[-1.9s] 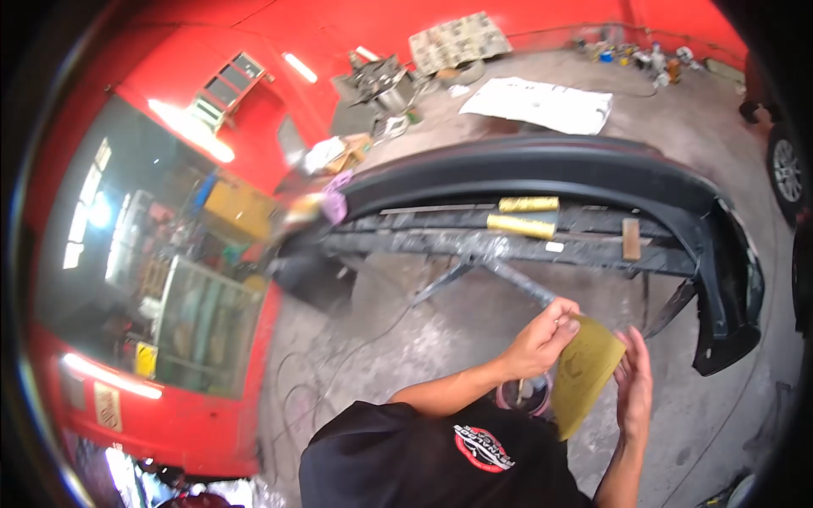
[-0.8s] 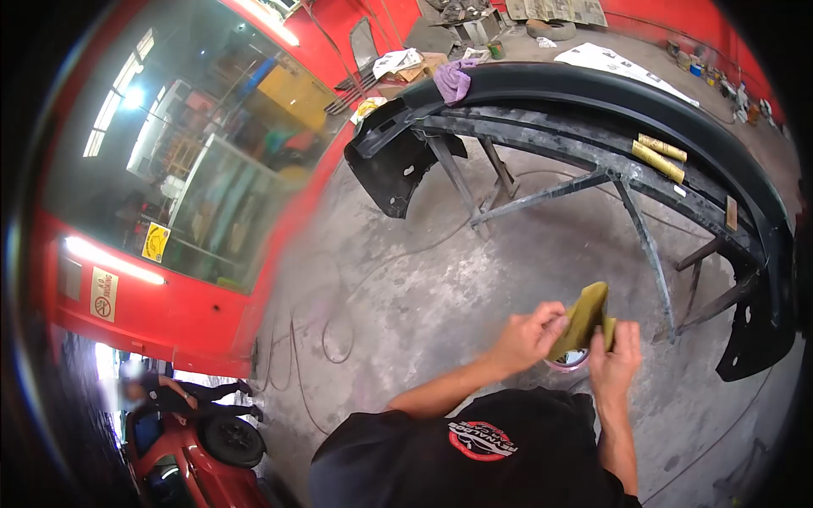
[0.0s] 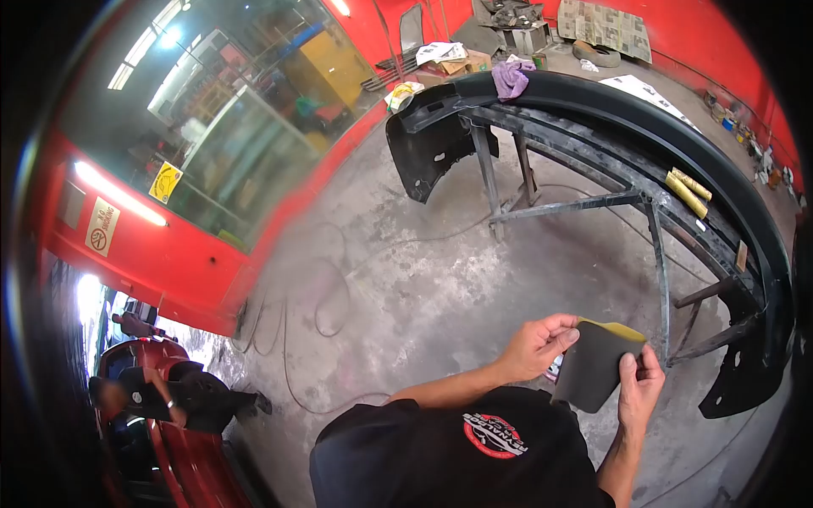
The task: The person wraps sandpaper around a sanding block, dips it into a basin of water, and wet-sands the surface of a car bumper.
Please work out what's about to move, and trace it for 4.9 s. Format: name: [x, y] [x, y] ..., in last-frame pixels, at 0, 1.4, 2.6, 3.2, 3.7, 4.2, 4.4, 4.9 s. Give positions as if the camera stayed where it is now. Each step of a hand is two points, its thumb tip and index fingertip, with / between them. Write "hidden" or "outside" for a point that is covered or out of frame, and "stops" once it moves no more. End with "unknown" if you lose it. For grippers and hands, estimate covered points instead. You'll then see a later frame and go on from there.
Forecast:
yellow-backed sandpaper sheet: [597, 364] [547, 342] [555, 352] [566, 376] [574, 385] [572, 382] [574, 376] [496, 310]
left hand: [577, 332]/[584, 327] [545, 301]/[546, 297] [571, 327]/[572, 307] [595, 347]/[598, 332] [599, 354]/[606, 342] [600, 340]/[603, 325] [569, 324]/[565, 321] [497, 282]/[491, 272]
right hand: [629, 353]/[629, 339] [574, 354]/[574, 344] [577, 344]/[579, 341] [603, 359]/[602, 342] [609, 356]/[612, 353] [622, 350]/[621, 351] [621, 353]/[623, 355] [700, 369]/[696, 373]

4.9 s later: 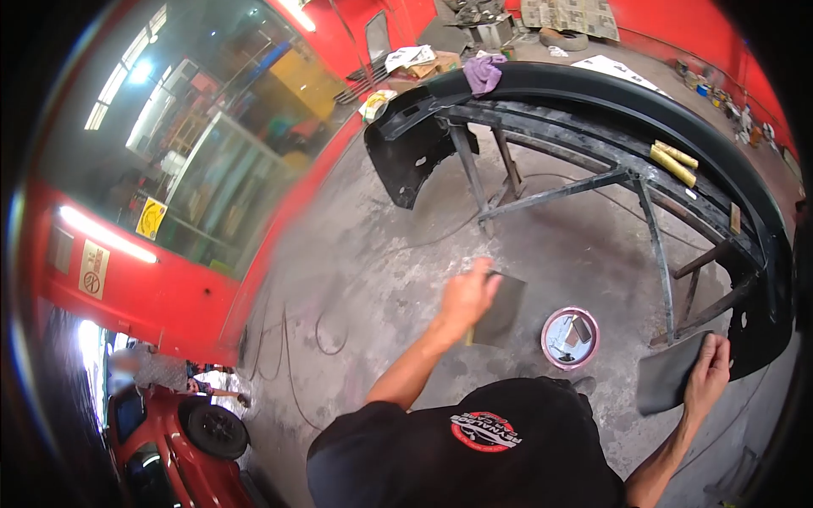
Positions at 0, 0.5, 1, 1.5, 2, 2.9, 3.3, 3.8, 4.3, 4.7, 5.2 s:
yellow-backed sandpaper sheet: [498, 309] [567, 382] [555, 385] [560, 374] [563, 369] [567, 362] [570, 358] [579, 350] [574, 365] [604, 358] [617, 321]
left hand: [495, 279]/[488, 271] [578, 325]/[588, 318] [571, 321]/[583, 300] [542, 329]/[553, 317] [535, 365]/[547, 341] [545, 384]/[565, 339] [545, 382]/[559, 334] [565, 333]/[573, 319] [568, 348]/[576, 328] [602, 342]/[602, 336] [612, 305]/[605, 308]
right hand: [711, 337]/[707, 342] [580, 327]/[592, 318] [577, 345]/[571, 321] [576, 376]/[607, 329] [586, 367]/[616, 330] [596, 377]/[599, 353] [582, 391]/[595, 357] [599, 349]/[596, 345] [589, 360]/[589, 358] [636, 343]/[640, 334] [735, 210]/[740, 213]

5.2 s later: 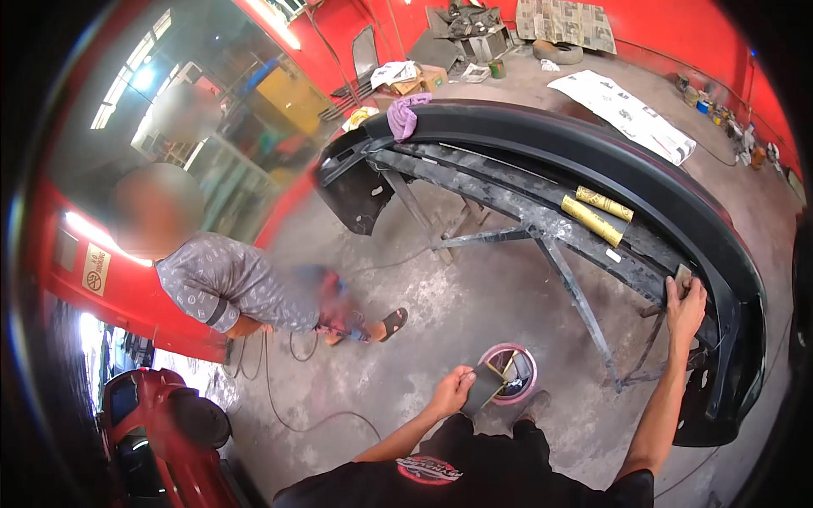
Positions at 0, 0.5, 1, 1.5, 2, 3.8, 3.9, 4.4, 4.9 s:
yellow-backed sandpaper sheet: [483, 389] [500, 400] [473, 435] [471, 471] [488, 485] hidden hidden [680, 483] [714, 475]
brown sanding block: [682, 278] [506, 390] [474, 439] [474, 477] [492, 490] hidden hidden [687, 475] [721, 468]
pink plastic basin: [508, 373] [508, 373] [508, 373] [504, 374] [527, 401] [625, 458] stops
curled yellow sandpaper rolls: [597, 213] [597, 213] [597, 213] [597, 213] [597, 213] [597, 213] [598, 209] [605, 424] [646, 489]
left hand: [476, 374]/[474, 373] [498, 381]/[498, 382] [470, 434]/[464, 430] [474, 479]/[462, 476] [490, 492]/[478, 489] unknown
right hand: [676, 279]/[687, 280] [510, 401]/[512, 386] [525, 431]/[529, 428] [526, 389]/[530, 388] [544, 414]/[550, 410] unknown

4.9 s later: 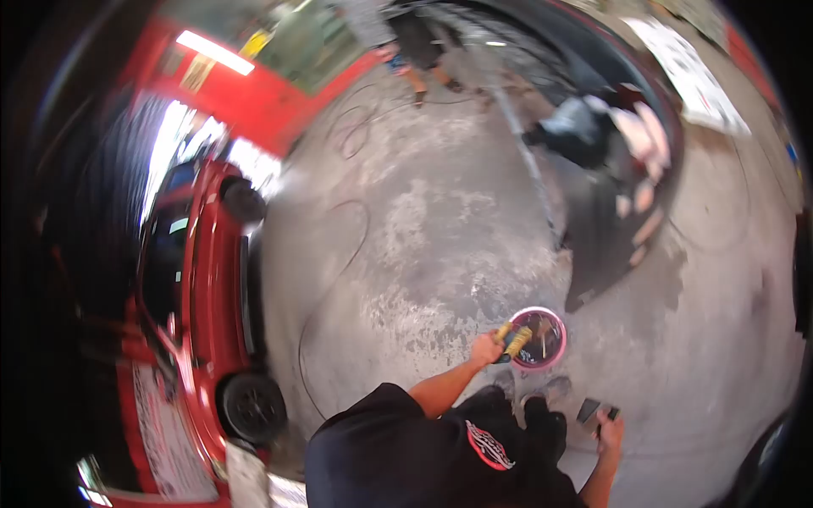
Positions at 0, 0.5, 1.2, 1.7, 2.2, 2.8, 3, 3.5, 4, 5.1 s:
yellow-backed sandpaper sheet: [594, 414] [699, 420] [597, 400] [585, 350] [599, 325] [601, 312] [598, 317] [588, 326] [591, 327] [575, 361]
brown sanding block: [607, 414] [711, 430] [608, 392] [586, 346] [605, 324] [609, 315] [609, 316] [594, 319] [589, 331] [580, 358]
pink plastic basin: [535, 338] [535, 338] [535, 338] [535, 338] [536, 337] [574, 341] stops
curled yellow sandpaper rolls: [513, 340] [526, 335] [530, 361] [531, 345] [578, 350] stops
left hand: [504, 342]/[499, 334] [522, 338]/[517, 335] [524, 358]/[520, 347] [553, 348]/[545, 344] [571, 344]/[568, 345] [608, 350]/[604, 349] [607, 341]/[605, 341] [592, 326]/[591, 318] [587, 337]/[589, 319] [582, 351]/[586, 348]
right hand: [599, 411]/[600, 412] [710, 422]/[731, 433] [607, 396]/[612, 388] [586, 350]/[585, 345] [604, 327]/[606, 321] [610, 309]/[606, 304] [609, 308]/[603, 305] [593, 321]/[594, 314] [595, 341]/[593, 334] [577, 363]/[586, 352]

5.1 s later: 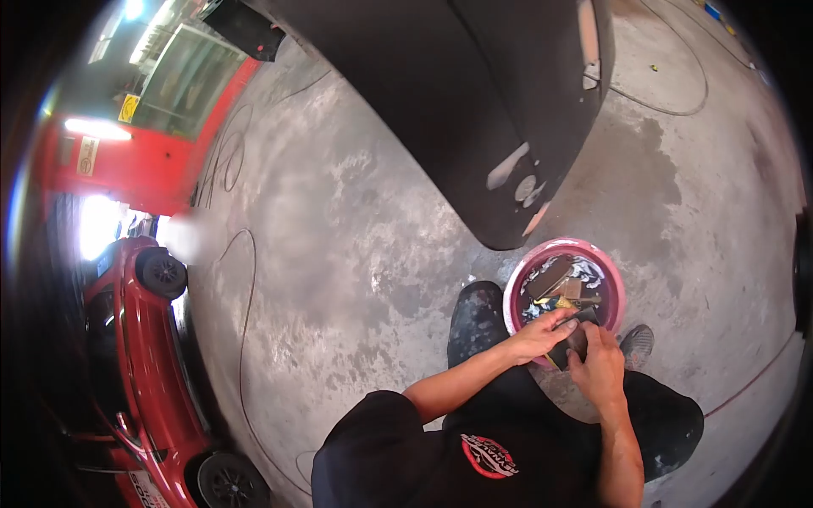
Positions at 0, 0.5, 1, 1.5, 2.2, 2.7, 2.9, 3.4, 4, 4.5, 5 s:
yellow-backed sandpaper sheet: [568, 343] [422, 281] [427, 289] [430, 295] stops
brown sanding block: [578, 339] [587, 330] [515, 399] [583, 392] [608, 376] [601, 376] [601, 373] [609, 373] [609, 375] [634, 329] [597, 328]
curled yellow sandpaper rolls: [568, 305] [568, 305] [568, 305] [568, 305] [568, 305] [594, 278] [620, 282] [620, 282] [620, 282] hidden hidden
small dark sandpaper piece: hidden hidden hidden hidden hidden hidden hidden [575, 302] [566, 301] [583, 288] [583, 303]
left hand: [577, 324]/[581, 312] [407, 283]/[403, 280] [443, 273]/[438, 269] [553, 301]/[551, 296] [560, 281]/[557, 269] [572, 288]/[570, 275] [569, 266]/[572, 267] [582, 306]/[573, 289] [556, 304]/[556, 292] [575, 303]/[575, 278] [579, 319]/[579, 307]
right hand: [574, 352]/[585, 322] [582, 341]/[588, 309] [517, 418]/[517, 379] [585, 415]/[588, 370] [608, 397]/[613, 357] [602, 395]/[606, 356] [602, 393]/[607, 353] [607, 392]/[613, 355] [608, 396]/[616, 356] [628, 336]/[632, 313] [586, 328]/[593, 304]

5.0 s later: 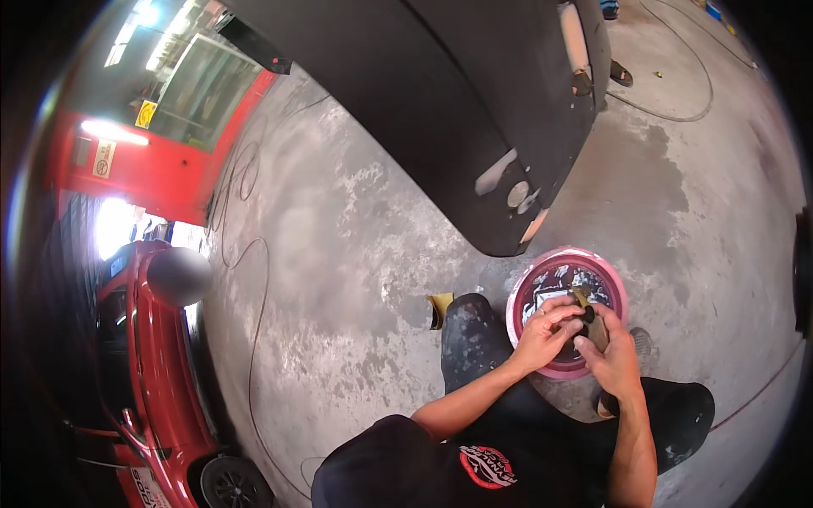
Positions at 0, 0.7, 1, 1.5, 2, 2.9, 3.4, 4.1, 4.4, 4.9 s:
brown sanding block: [596, 334] [597, 339] [591, 326] [589, 318] [581, 313] [586, 316] [575, 316] [574, 273] [573, 252] [570, 216]
small dark sandpaper piece: [582, 309] [581, 320] [577, 321] [574, 315] [585, 308] [586, 315] [579, 317] [548, 303] [558, 317] [575, 229]
left hand: [579, 325]/[578, 313] [577, 322]/[583, 299] [577, 336]/[586, 304] [566, 326]/[571, 297] [573, 329]/[575, 290] [579, 339]/[580, 292] [563, 334]/[556, 287] [502, 233]/[518, 223] [505, 229]/[518, 215] [539, 236]/[535, 207]
right hand: [584, 334]/[592, 310] [611, 310]/[600, 306] [596, 325]/[594, 303] [579, 328]/[599, 313] [573, 332]/[590, 312] [588, 336]/[592, 310] [568, 321]/[578, 298] [543, 317]/[547, 304] [552, 314]/[552, 308] [562, 224]/[578, 209]

